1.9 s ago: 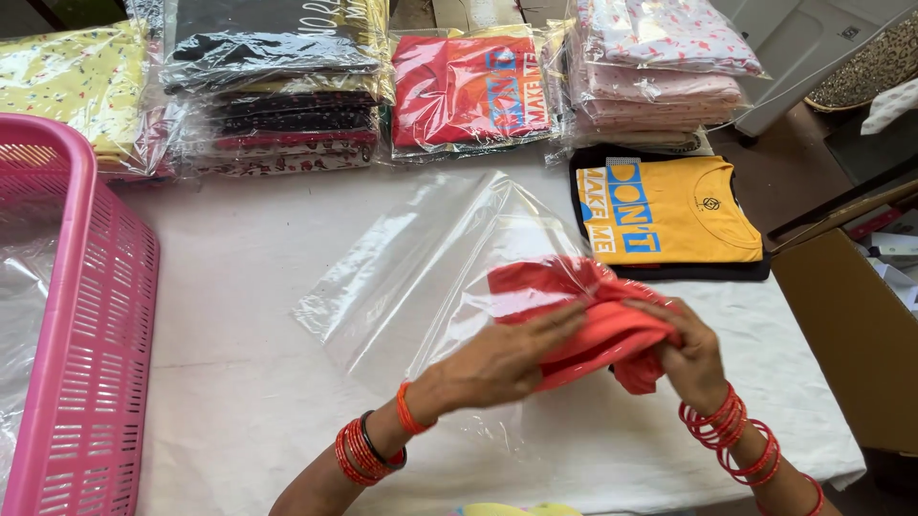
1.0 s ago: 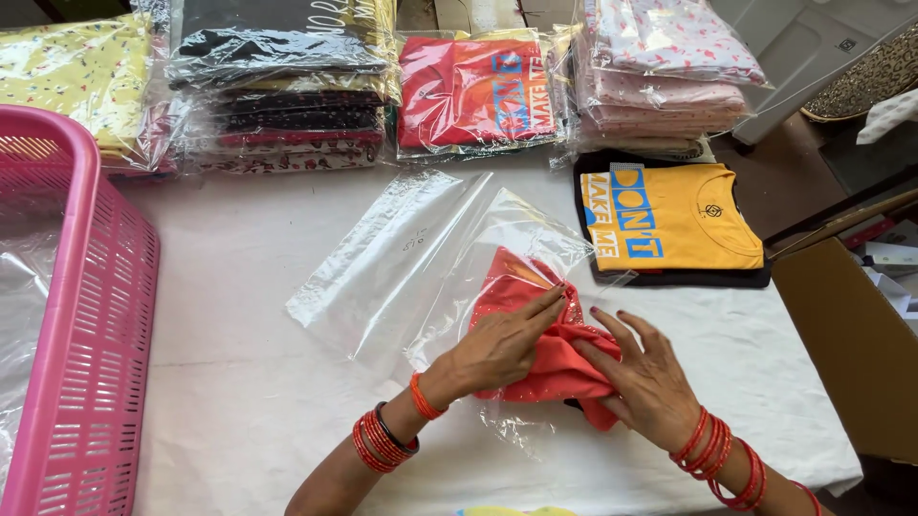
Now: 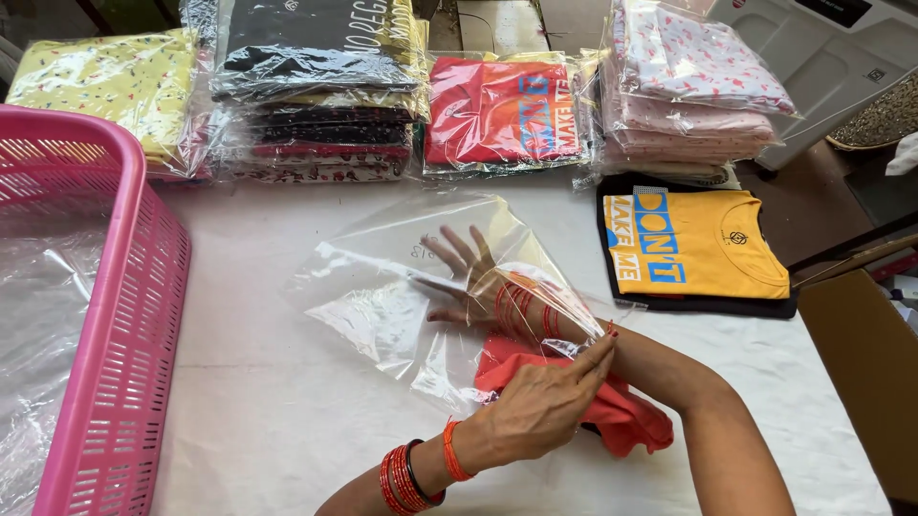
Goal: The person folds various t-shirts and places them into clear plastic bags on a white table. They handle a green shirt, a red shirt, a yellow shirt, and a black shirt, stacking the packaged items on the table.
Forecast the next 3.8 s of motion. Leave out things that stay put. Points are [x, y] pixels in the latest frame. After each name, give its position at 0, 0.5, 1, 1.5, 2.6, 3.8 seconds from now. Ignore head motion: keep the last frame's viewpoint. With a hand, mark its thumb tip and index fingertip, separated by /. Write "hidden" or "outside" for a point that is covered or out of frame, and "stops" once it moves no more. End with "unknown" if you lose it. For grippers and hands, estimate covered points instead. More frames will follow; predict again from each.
red sequined t-shirt: [571, 380] [571, 380] [551, 347] [464, 316] [449, 303] [474, 310]
clear plastic bag: [445, 301] [447, 296] [446, 298] [462, 324] [479, 324] [483, 320]
left hand: [565, 405]/[603, 348] [526, 356]/[554, 287] [542, 380]/[573, 314] [577, 414]/[612, 343] [570, 426]/[611, 364] [585, 442]/[633, 375]
right hand: [431, 322]/[417, 277] [555, 364]/[529, 320] [585, 391]/[582, 319] [501, 349]/[489, 313] [547, 313]/[541, 285] [414, 358]/[394, 325]

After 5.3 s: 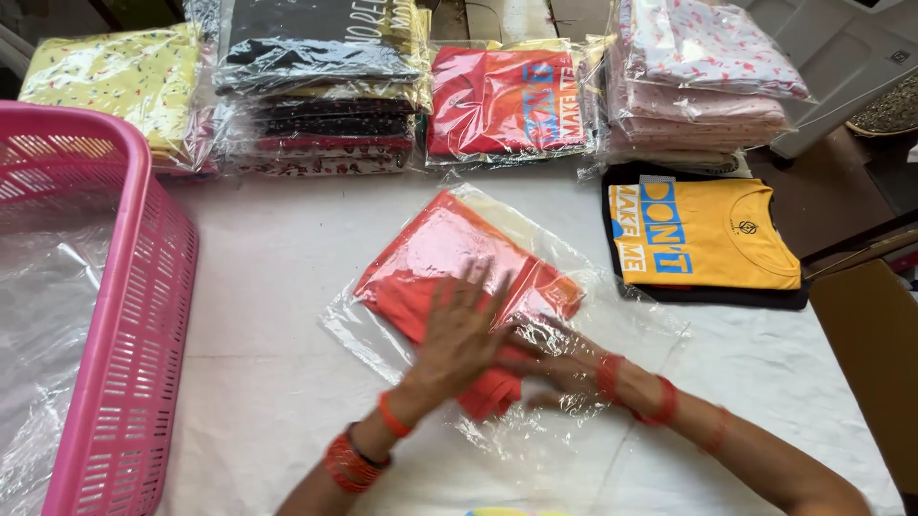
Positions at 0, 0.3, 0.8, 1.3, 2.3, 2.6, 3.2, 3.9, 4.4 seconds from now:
red sequined t-shirt: [462, 297] [462, 297] [460, 296] [443, 313] [446, 323] [447, 321] [441, 292] [475, 313] [483, 316]
clear plastic bag: [488, 327] [489, 331] [488, 328] [453, 352] [442, 323] [442, 324] [444, 292] [470, 320] [480, 323]
left hand: [517, 344]/[510, 283] [509, 481]/[530, 406] [497, 450]/[518, 424] [422, 474]/[432, 450] [382, 415]/[364, 401] [466, 425]/[465, 381] [439, 369]/[447, 357] [393, 299]/[411, 298] [408, 373]/[407, 311]
right hand: [530, 396]/[505, 363] [651, 353]/[655, 347] [612, 283]/[583, 265] [589, 380]/[563, 369] [557, 335]/[562, 331] [553, 336]/[557, 314] [589, 283]/[582, 264] [613, 286]/[564, 292] [556, 369]/[585, 303]

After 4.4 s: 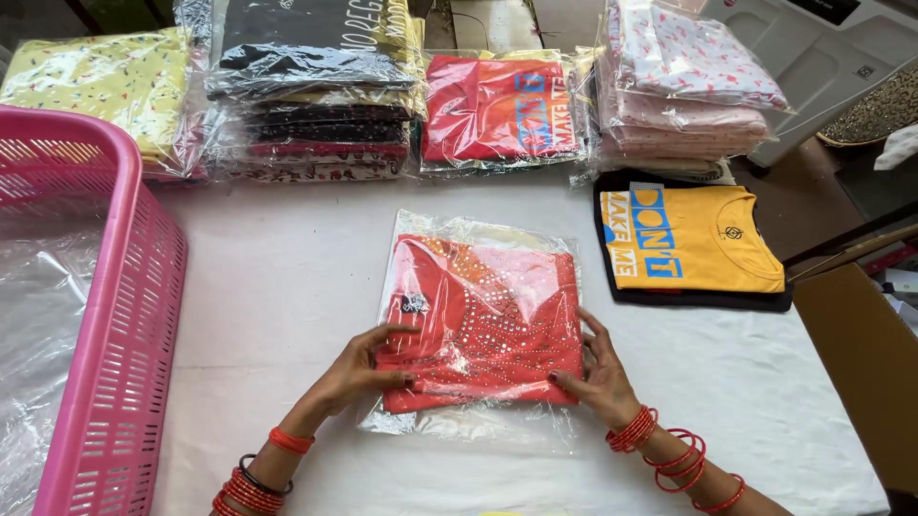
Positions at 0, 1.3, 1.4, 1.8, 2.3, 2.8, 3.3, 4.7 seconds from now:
red sequined t-shirt: [483, 322] [518, 73] [520, 95] [528, 75] [532, 68] [533, 62] [510, 83] [502, 94]
clear plastic bag: [480, 330] [518, 73] [520, 95] [529, 75] [532, 65] [533, 62] [510, 86] [502, 97]
left hand: [409, 379]/[407, 318] [461, 107]/[466, 78] [463, 133]/[469, 92] [478, 112]/[477, 75] [484, 76]/[478, 34] [489, 94]/[499, 66] [439, 113]/[426, 93] [428, 52]/[422, 41]
right hand: [556, 375]/[584, 310] [578, 101]/[583, 70] [574, 130]/[576, 98] [579, 132]/[585, 111] [589, 113]/[585, 101] [586, 116]/[583, 99] [571, 121]/[570, 92] [455, 160]/[445, 127]

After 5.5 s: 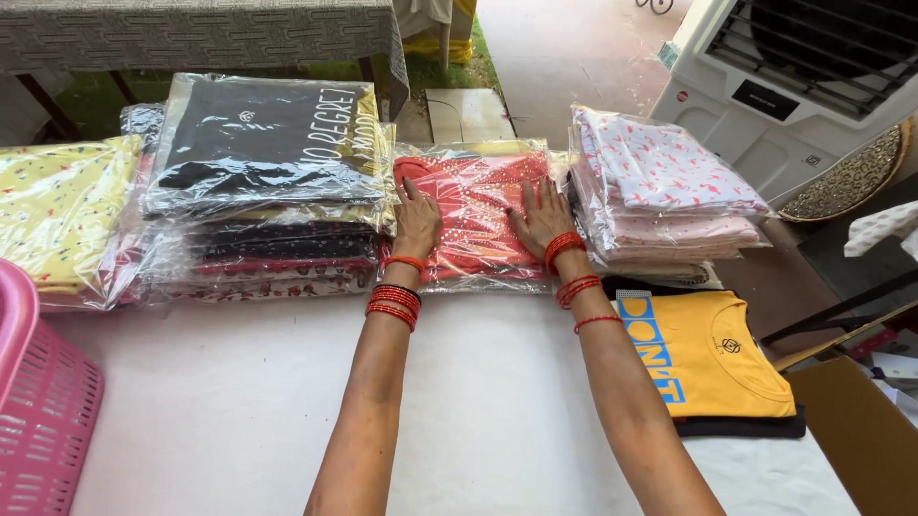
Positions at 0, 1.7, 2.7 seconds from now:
red sequined t-shirt: [473, 212] [501, 249] [501, 249]
clear plastic bag: [473, 215] [504, 253] [504, 253]
left hand: [431, 196]/[406, 178] outside outside/[531, 450]
right hand: [510, 212]/[529, 179] [611, 421]/[630, 361] [758, 353]/[741, 341]

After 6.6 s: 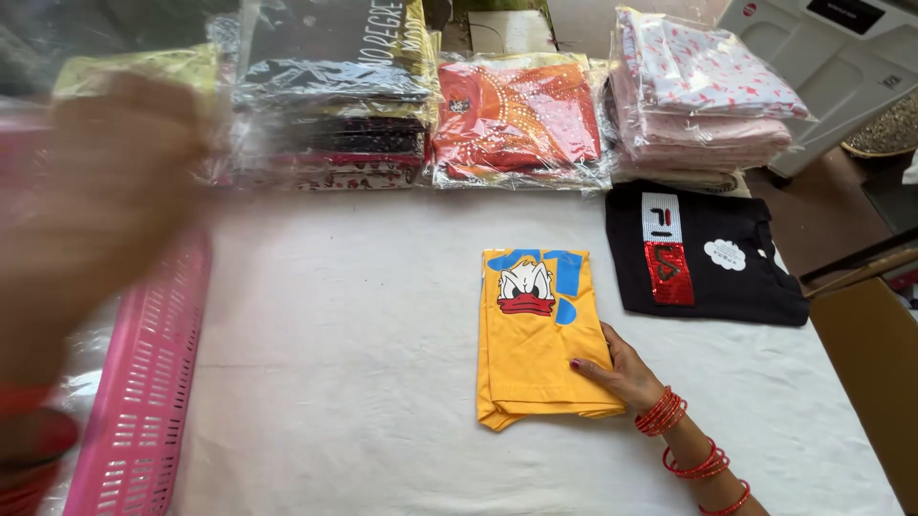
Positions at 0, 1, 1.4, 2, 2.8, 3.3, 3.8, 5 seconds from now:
yellow printed t-shirt: [542, 337] [581, 337] [581, 337] [581, 337] [584, 329] [569, 321] [572, 308] [507, 311]
clear plastic bag: hidden [421, 308] [396, 262] [417, 313] [393, 290] [393, 290] [400, 298] [428, 320]
right hand: [574, 361]/[577, 325] [560, 339]/[562, 294] [467, 273]/[490, 205] [493, 266]/[477, 230] [613, 326]/[636, 291] [574, 368]/[587, 318] [607, 329]/[603, 313] [565, 342]/[539, 300]

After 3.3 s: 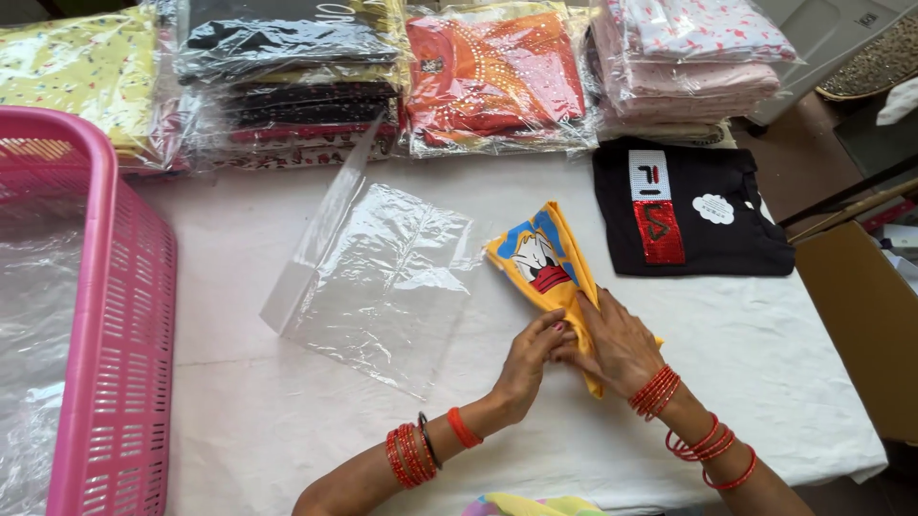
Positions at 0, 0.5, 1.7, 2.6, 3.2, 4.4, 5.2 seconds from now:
yellow printed t-shirt: [562, 294] [565, 280] [502, 290] [559, 290] [492, 276] [441, 269] [453, 288]
clear plastic bag: [376, 275] [385, 278] [417, 302] [433, 271] [449, 251] [475, 297] [475, 319]
left hand: [558, 329]/[562, 314] [443, 306]/[417, 286] [422, 258]/[437, 253] [487, 283]/[490, 272] [547, 325]/[549, 314] [586, 389]/[600, 365] [568, 403]/[585, 385]
right hand: [567, 340]/[580, 288] [600, 300]/[595, 283] [561, 317]/[533, 275] [602, 312]/[572, 283] [539, 331]/[528, 296] [473, 282]/[471, 253] [515, 281]/[505, 256]

